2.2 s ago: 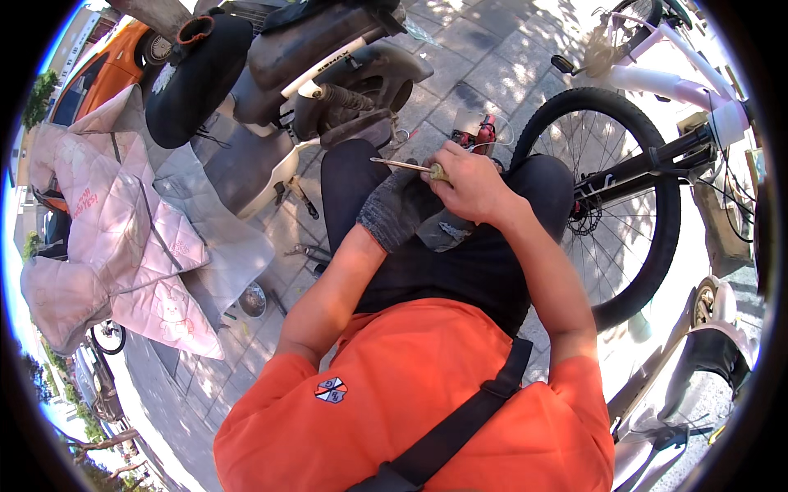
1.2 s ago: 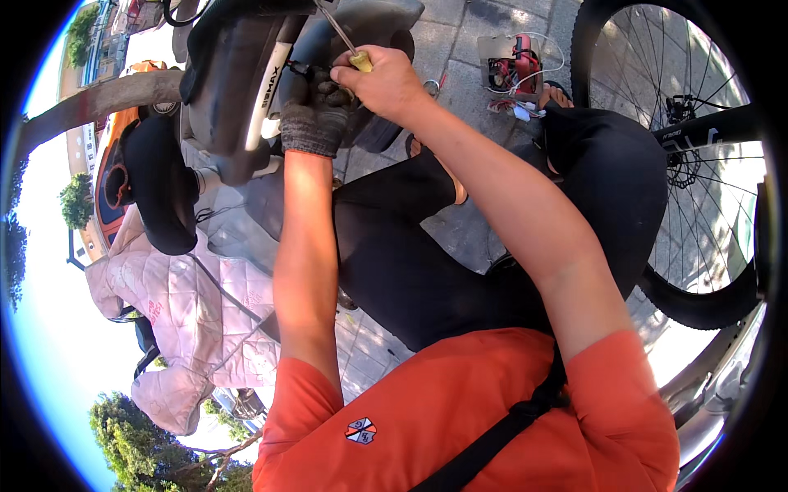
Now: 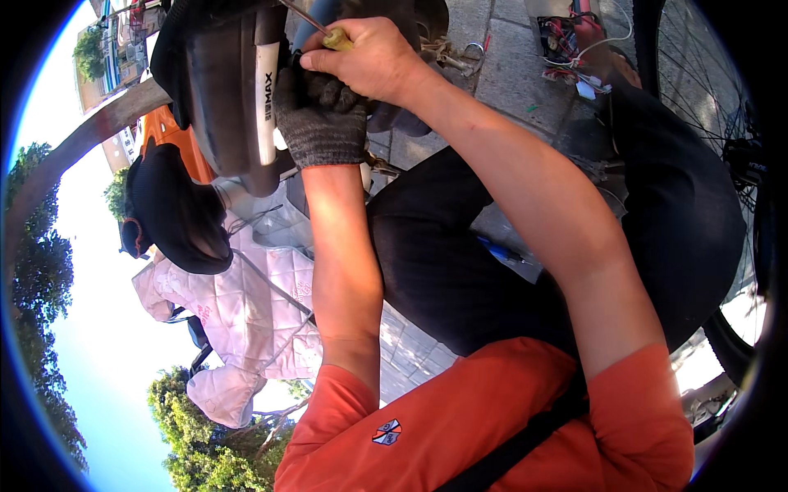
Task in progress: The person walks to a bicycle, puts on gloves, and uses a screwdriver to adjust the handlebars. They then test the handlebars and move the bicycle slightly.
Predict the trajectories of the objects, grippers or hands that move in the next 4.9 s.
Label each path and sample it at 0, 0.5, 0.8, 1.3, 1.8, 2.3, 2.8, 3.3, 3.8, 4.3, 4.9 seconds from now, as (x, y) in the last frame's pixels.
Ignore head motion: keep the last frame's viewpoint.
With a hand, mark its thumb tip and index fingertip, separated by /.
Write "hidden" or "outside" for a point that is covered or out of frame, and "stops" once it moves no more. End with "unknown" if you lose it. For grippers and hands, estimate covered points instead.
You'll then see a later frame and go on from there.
yellow-handled screwdriver: (335, 38) (340, 32) (327, 36) (319, 33) (321, 39) (314, 30) (317, 35) (311, 43) (314, 39) (311, 44) (307, 38)
left hand: (281, 72)/(309, 43) (290, 65)/(312, 59) (285, 65)/(305, 60) (289, 50)/(310, 30) (285, 58)/(305, 51) (289, 48)/(305, 44) (285, 57)/(300, 54) (287, 61)/(307, 50) (277, 57)/(296, 56) (279, 60)/(299, 58) (280, 64)/(294, 60)
right hand: (306, 61)/(313, 54) (305, 55)/(310, 44) (299, 64)/(303, 53) (293, 63)/(295, 48) (296, 64)/(298, 51) (284, 55)/(298, 42) (284, 59)/(292, 46) (282, 64)/(289, 54) (284, 62)/(291, 52) (288, 64)/(289, 57) (282, 60)/(290, 54)

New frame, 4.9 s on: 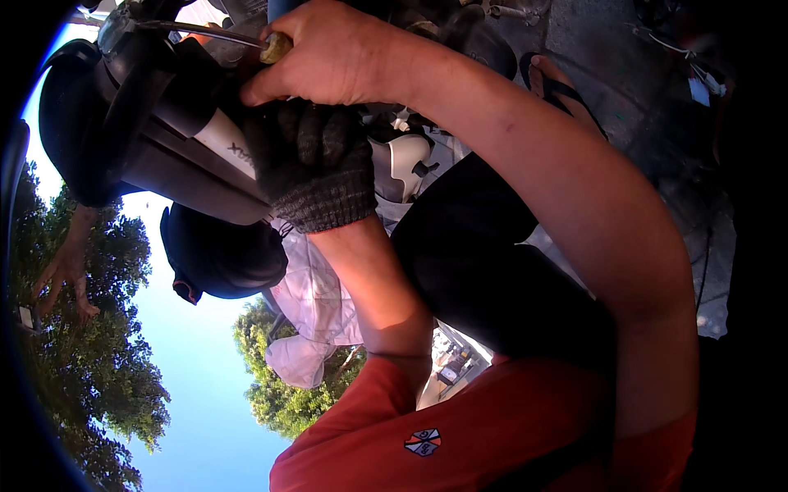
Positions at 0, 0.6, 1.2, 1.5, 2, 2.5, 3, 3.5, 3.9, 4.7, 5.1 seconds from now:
yellow-handled screwdriver: (275, 47) (276, 44) (272, 53) (269, 56) (274, 52) (265, 51) (277, 36) (268, 37) (264, 38) (248, 53) (261, 43)
left hand: (247, 110)/(260, 102) (246, 106)/(261, 97) (248, 109)/(261, 98) (244, 110)/(254, 108) (249, 108)/(259, 89) (253, 98)/(262, 94) (256, 99)/(270, 101) (248, 103)/(263, 106) (245, 110)/(259, 101) (247, 109)/(263, 120) (245, 103)/(268, 107)
right hand: (247, 104)/(265, 71) (251, 97)/(267, 64) (247, 99)/(262, 65) (246, 101)/(259, 67) (251, 100)/(260, 71) (252, 82)/(254, 71) (258, 79)/(267, 69) (257, 82)/(267, 66) (254, 81)/(271, 62) (254, 69)/(257, 59) (248, 92)/(262, 59)

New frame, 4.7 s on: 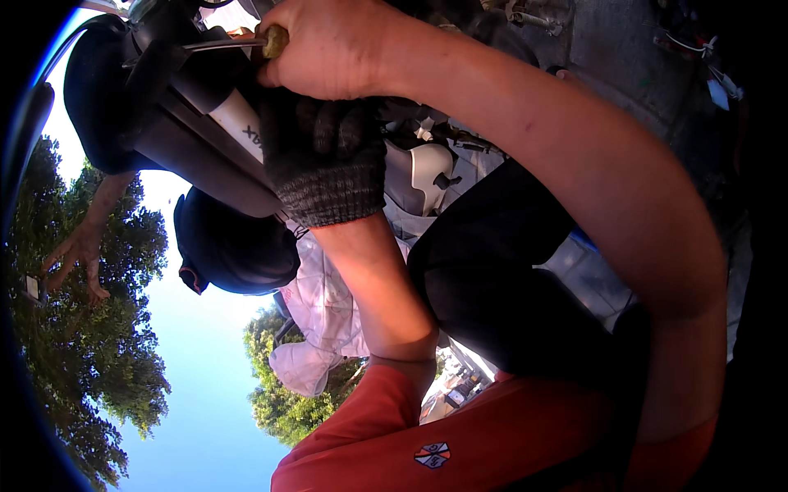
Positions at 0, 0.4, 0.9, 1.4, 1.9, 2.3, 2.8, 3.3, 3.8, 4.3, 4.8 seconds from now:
yellow-handled screwdriver: (272, 42) (286, 34) (363, 10) (425, 55) (384, 99) (380, 99) (379, 98) (381, 96) (352, 120) stops
left hand: (267, 97)/(282, 108) (266, 91)/(288, 95) (263, 96)/(279, 93) (267, 83)/(284, 95) (265, 91)/(274, 81) (262, 79)/(275, 76) (266, 89)/(275, 82) (265, 90)/(278, 88) (268, 88)/(285, 87) (265, 94)/(281, 92) (267, 94)/(289, 99)
right hand: (277, 57)/(281, 49) (270, 79)/(286, 51) (364, 49)/(377, 17) (465, 106)/(454, 49) (425, 135)/(416, 82) (419, 130)/(409, 79) (420, 128)/(409, 80) (420, 128)/(409, 80) (422, 157)/(378, 108) (397, 159)/(407, 94) (407, 145)/(413, 91)

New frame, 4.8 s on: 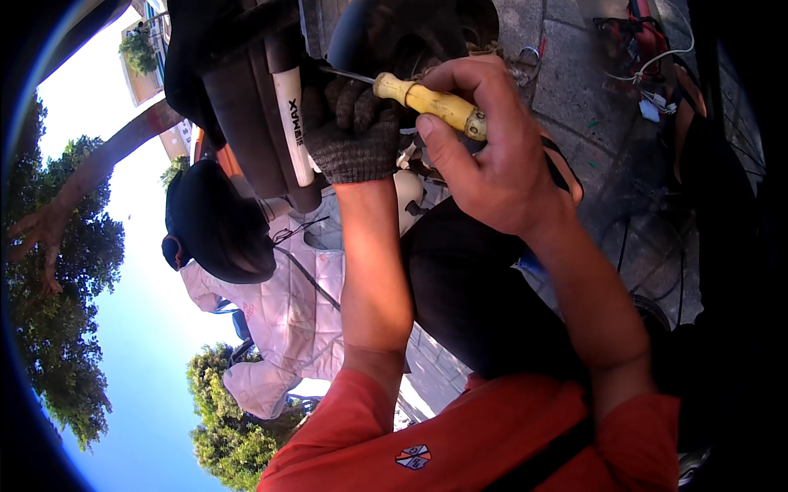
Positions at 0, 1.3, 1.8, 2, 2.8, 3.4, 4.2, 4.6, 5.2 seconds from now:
yellow-handled screwdriver: (400, 90) (390, 84) (387, 95) (389, 93) (376, 99) (387, 98) (390, 89) (398, 91) (400, 85)
left hand: (305, 86)/(321, 94) (311, 71)/(329, 87) (309, 71)/(328, 88) (316, 69)/(334, 85) (315, 76)/(335, 92) (314, 76)/(335, 92) (315, 72)/(337, 81) (310, 75)/(335, 84) (320, 68)/(344, 94)
right hand: (428, 114)/(438, 83) (424, 117)/(428, 84) (413, 125)/(421, 88) (412, 124)/(423, 83) (399, 123)/(408, 86) (408, 125)/(436, 96) (417, 95)/(432, 125) (425, 95)/(440, 82) (430, 86)/(445, 65)

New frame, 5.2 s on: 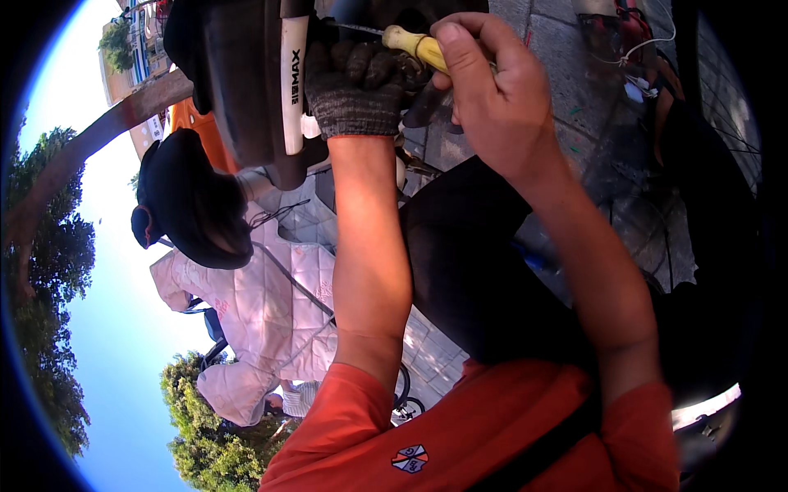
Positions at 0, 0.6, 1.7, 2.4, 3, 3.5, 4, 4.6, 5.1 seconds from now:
yellow-handled screwdriver: (406, 41) (437, 40) (392, 36) (397, 40) (391, 37) (402, 38) (397, 43) (395, 49) (396, 39)
left hand: (316, 37)/(339, 61) (335, 26)/(359, 25) (312, 50)/(334, 71) (310, 46)/(327, 57) (310, 46)/(329, 62) (315, 47)/(330, 61) (322, 44)/(330, 49) (321, 43)/(329, 53) (307, 41)/(330, 41)
right hand: (438, 39)/(448, 27) (464, 44)/(474, 34) (421, 44)/(445, 17) (420, 58)/(443, 33) (428, 57)/(456, 41) (434, 46)/(449, 56) (431, 58)/(445, 69) (422, 48)/(429, 41) (424, 59)/(448, 47)

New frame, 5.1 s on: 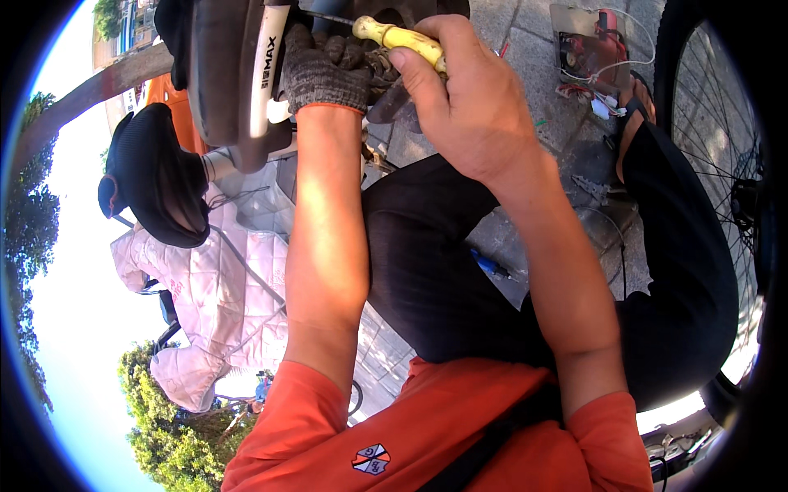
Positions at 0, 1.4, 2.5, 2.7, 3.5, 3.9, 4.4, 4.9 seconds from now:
yellow-handled screwdriver: (376, 31) (434, 37) (440, 56) (442, 59) (455, 59) (432, 66) (389, 75) (374, 81)
left hand: (292, 24)/(314, 27) (359, 54)/(368, 34) (312, 46)/(316, 30) (308, 49)/(320, 31) (345, 58)/(345, 47) (323, 40)/(332, 35) (288, 41)/(304, 32) (297, 38)/(310, 31)
right hand: (399, 53)/(425, 45) (471, 49)/(458, 65) (476, 67)/(465, 73) (481, 68)/(469, 73) (489, 73)/(485, 55) (460, 81)/(457, 71) (407, 98)/(412, 84) (392, 103)/(397, 90)

